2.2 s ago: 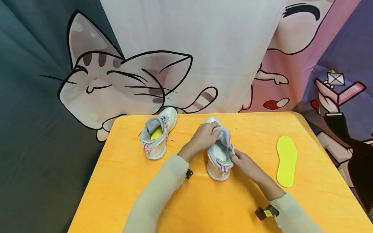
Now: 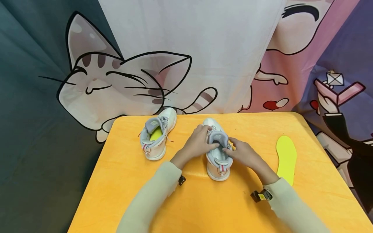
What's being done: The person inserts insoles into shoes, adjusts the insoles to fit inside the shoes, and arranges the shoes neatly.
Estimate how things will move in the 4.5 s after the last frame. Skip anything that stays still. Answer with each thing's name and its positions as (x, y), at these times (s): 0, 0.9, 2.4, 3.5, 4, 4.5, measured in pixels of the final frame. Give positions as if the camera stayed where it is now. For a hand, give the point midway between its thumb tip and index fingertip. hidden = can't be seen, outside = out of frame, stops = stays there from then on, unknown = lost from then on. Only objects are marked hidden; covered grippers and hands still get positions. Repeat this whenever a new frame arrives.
left hand: (215, 137) (209, 141) (214, 144) (208, 145) (201, 150) (197, 157)
right hand: (226, 144) (225, 146) (230, 148) (253, 142) (268, 143) (284, 147)

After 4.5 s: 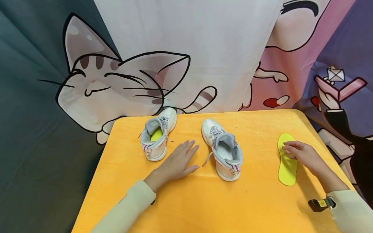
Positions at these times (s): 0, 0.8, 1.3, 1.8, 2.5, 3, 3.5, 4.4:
neon yellow insole: (287, 160) (287, 160) (288, 159) (288, 157) (277, 150) (267, 146) (252, 145) (246, 141)
left hand: (198, 157) (195, 164) (194, 166) (194, 164) (195, 155) (196, 152) (204, 145) (217, 138)
right hand: (286, 145) (298, 156) (298, 156) (299, 150) (287, 141) (277, 137) (262, 135) (253, 128)

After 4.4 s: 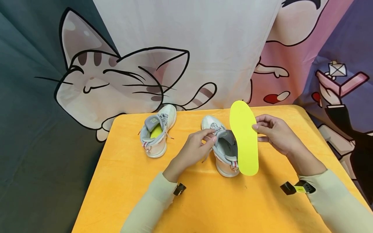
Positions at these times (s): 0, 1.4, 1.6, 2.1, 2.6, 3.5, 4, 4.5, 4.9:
neon yellow insole: (245, 138) (227, 128) (225, 128) (224, 126) (221, 131) (222, 137) (226, 130) (226, 126) (233, 121)
left hand: (217, 135) (222, 141) (222, 141) (220, 141) (211, 123) (205, 117) (207, 124) (212, 129) (211, 129)
right hand: (253, 125) (236, 120) (233, 123) (229, 131) (227, 136) (226, 135) (223, 129) (225, 128) (235, 123)

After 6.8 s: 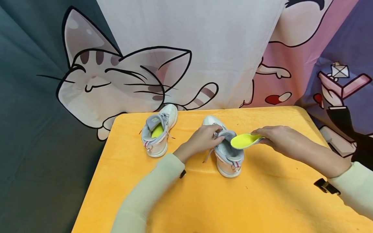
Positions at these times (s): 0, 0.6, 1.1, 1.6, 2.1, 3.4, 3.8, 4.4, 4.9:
neon yellow insole: (252, 140) (256, 139) (255, 140) (253, 144) (245, 146) (232, 147) (235, 148) (240, 147) (240, 148)
left hand: (223, 135) (221, 136) (226, 136) (222, 143) (209, 144) (201, 146) stops
right hand: (256, 141) (260, 138) (259, 139) (257, 143) (255, 145) (235, 143) (239, 151) (257, 157) (256, 152)

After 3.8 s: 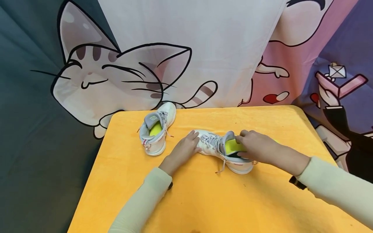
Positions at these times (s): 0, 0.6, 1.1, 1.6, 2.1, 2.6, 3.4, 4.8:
right hand: (238, 150) (257, 156) (256, 151) (247, 151) (241, 152) (248, 156) (240, 155) (238, 154)

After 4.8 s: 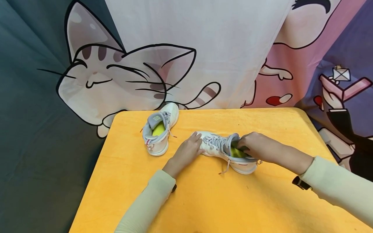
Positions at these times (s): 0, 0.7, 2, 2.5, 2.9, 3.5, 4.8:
right hand: (242, 155) (244, 155) (223, 155) (223, 149) (221, 151) (220, 145) (238, 141)

